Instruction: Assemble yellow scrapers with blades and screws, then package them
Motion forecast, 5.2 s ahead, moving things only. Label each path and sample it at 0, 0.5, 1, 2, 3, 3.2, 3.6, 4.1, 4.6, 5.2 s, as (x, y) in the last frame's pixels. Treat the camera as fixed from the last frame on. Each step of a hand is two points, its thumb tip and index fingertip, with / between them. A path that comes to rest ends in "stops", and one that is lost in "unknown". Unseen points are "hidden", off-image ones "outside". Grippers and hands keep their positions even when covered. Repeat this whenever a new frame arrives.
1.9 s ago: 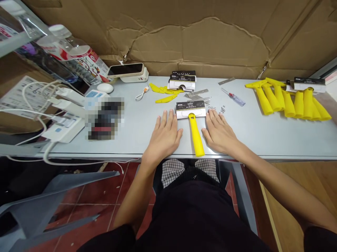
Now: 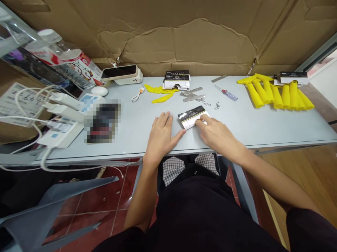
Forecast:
yellow scraper with black-and-white card sleeve: (196, 121) (245, 124) (288, 87) (291, 90) stops
yellow scraper handle: (253, 92) (253, 92) (253, 92) hidden (192, 114) (190, 124) (194, 125) (191, 117) (192, 123) (193, 124)
left hand: (183, 129)/(174, 116) (182, 129)/(175, 116) (181, 129)/(175, 117) (181, 129)/(173, 117) (179, 90)/(178, 92) (182, 101)/(180, 102) (186, 106)/(184, 101) (184, 101)/(182, 102) (181, 106)/(179, 103) (180, 107)/(180, 105)
right hand: (206, 128)/(199, 127) (252, 135)/(239, 122) (307, 73)/(297, 94) unknown

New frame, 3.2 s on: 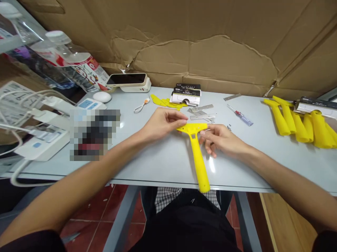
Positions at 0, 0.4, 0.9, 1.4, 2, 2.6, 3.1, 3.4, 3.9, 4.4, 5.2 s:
yellow scraper handle: (197, 155) (201, 156) (199, 145) (199, 149) stops
metal scraper blade: hidden hidden hidden hidden hidden (200, 117) (200, 117) (200, 117) (203, 111) (198, 120) (196, 117)
left hand: (191, 123)/(188, 122) (195, 130)/(192, 120) (193, 124)/(190, 122) (188, 126)/(186, 121) (186, 126)/(187, 123) (152, 94)/(161, 95) (170, 105)/(169, 104) (186, 125)/(184, 119) (185, 121)/(185, 116) (185, 117)/(184, 121) (186, 115)/(185, 117)
right hand: (198, 135)/(197, 136) (203, 126)/(204, 129) (197, 139)/(196, 135) (194, 149)/(198, 151) (196, 148)/(201, 150) (240, 93)/(224, 105) (220, 114)/(217, 110) (214, 116)/(211, 113) (214, 114)/(215, 117) (211, 119)/(211, 123) (209, 118)/(209, 121)

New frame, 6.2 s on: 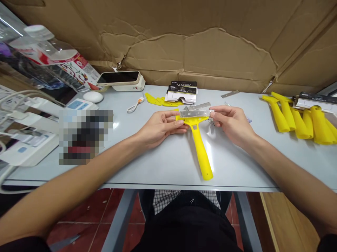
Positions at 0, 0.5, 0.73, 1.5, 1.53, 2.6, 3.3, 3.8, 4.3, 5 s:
yellow scraper handle: (200, 147) (202, 149) (202, 152) (196, 156) (196, 156) (197, 158) (196, 159) (197, 160) (199, 158) (200, 158)
metal scraper blade: (195, 113) (193, 118) (192, 119) (192, 123) (192, 123) (193, 124) (192, 125) (194, 127) (195, 124) (197, 124)
left hand: (187, 122)/(188, 116) (189, 124)/(189, 118) (191, 126)/(190, 120) (184, 123)/(179, 115) (184, 123)/(179, 116) (185, 124)/(179, 117) (186, 125)/(185, 126) (186, 127)/(183, 118) (169, 112)/(167, 106) (163, 114)/(169, 104)
right hand: (208, 113)/(208, 110) (206, 116)/(205, 115) (204, 119)/(204, 118) (202, 124)/(203, 123) (202, 124)/(203, 123) (202, 125)/(205, 123) (202, 125)/(204, 122) (203, 129)/(205, 121) (206, 127)/(207, 120) (207, 126)/(208, 120)

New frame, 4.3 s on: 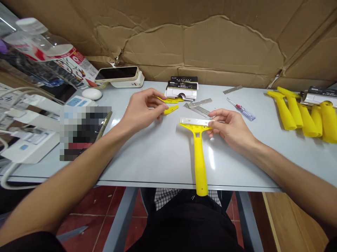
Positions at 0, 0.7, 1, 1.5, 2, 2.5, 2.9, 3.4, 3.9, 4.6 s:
metal scraper blade: (195, 122) (197, 121) (197, 121) (198, 123) (203, 123) (204, 125) (203, 127) (200, 129) hidden hidden
yellow blade clamp plate: (169, 110) (168, 108) (165, 109) (174, 108) (192, 123) (194, 120) (197, 125) (194, 124) stops
left hand: (168, 108)/(166, 102) (162, 111)/(169, 101) (160, 108)/(167, 91) (170, 107)/(169, 94) (182, 117)/(181, 118) (184, 117)/(180, 120) (187, 125)/(183, 124) (186, 124)/(184, 120) (183, 122)/(183, 119) (185, 121)/(184, 122)

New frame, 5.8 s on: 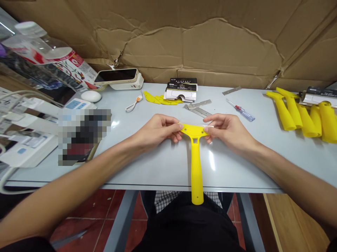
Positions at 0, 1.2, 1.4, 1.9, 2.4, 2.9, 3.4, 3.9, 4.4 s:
yellow scraper handle: (196, 164) (199, 164) (199, 164) (195, 164) (194, 164) (195, 165) (201, 170) (202, 174) (201, 174)
metal scraper blade: hidden hidden hidden (196, 126) (196, 126) (195, 127) (195, 130) (192, 131) (191, 131)
yellow blade clamp plate: (194, 131) (193, 131) (194, 130) (194, 131) (194, 131) (194, 131) (198, 137) (196, 138) (196, 139)
small metal screw: hidden hidden hidden hidden hidden (218, 123) (202, 130) (193, 137) (194, 136)
left hand: (187, 127)/(184, 133) (186, 128)/(185, 134) (186, 129)/(185, 134) (184, 129)/(184, 133) (185, 130)/(183, 135) (185, 130)/(184, 133) (191, 134)/(190, 137) (193, 137)/(193, 141) (192, 136)/(192, 142)
right hand: (201, 130)/(203, 123) (199, 132)/(204, 124) (200, 127)/(204, 125) (231, 108)/(228, 110) (230, 118)/(224, 120) (224, 122)/(218, 124) (206, 127)/(202, 131) (196, 137)/(193, 141) (202, 134)/(193, 137)

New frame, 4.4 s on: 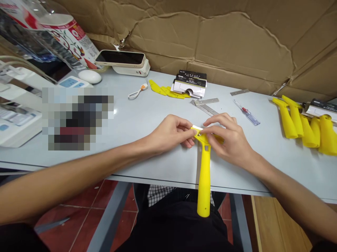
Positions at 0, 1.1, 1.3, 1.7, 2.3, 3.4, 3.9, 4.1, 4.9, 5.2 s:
yellow scraper handle: (205, 172) (204, 170) (204, 170) (204, 170) (203, 171) (199, 161) (194, 156) (193, 154) (190, 150) (190, 152)
metal scraper blade: (198, 127) (199, 128) (199, 128) (199, 128) (199, 128) (204, 122) (205, 120) (206, 118) (210, 117) (210, 117)
yellow blade clamp plate: (203, 137) (201, 134) (201, 134) (203, 137) (202, 137) (202, 127) (202, 126) (202, 124) (205, 122) (205, 122)
small metal screw: (200, 134) (198, 135) (198, 135) hidden hidden (193, 125) (194, 122) (196, 119) hidden hidden
left hand: (199, 133)/(198, 139) (199, 134)/(197, 138) (198, 133)/(197, 138) (198, 134)/(197, 138) (199, 133)/(196, 138) (194, 123)/(193, 127) (196, 117)/(194, 114) (196, 118)/(190, 108) (204, 136)/(201, 114) (201, 141)/(202, 122)
right hand: (209, 133)/(200, 135) (210, 135)/(198, 139) (210, 135)/(198, 139) (215, 133)/(200, 135) (212, 134)/(197, 135) (208, 129)/(203, 129) (208, 127)/(204, 128) (208, 126)/(204, 126) (209, 124)/(208, 125) (209, 126)/(208, 126)

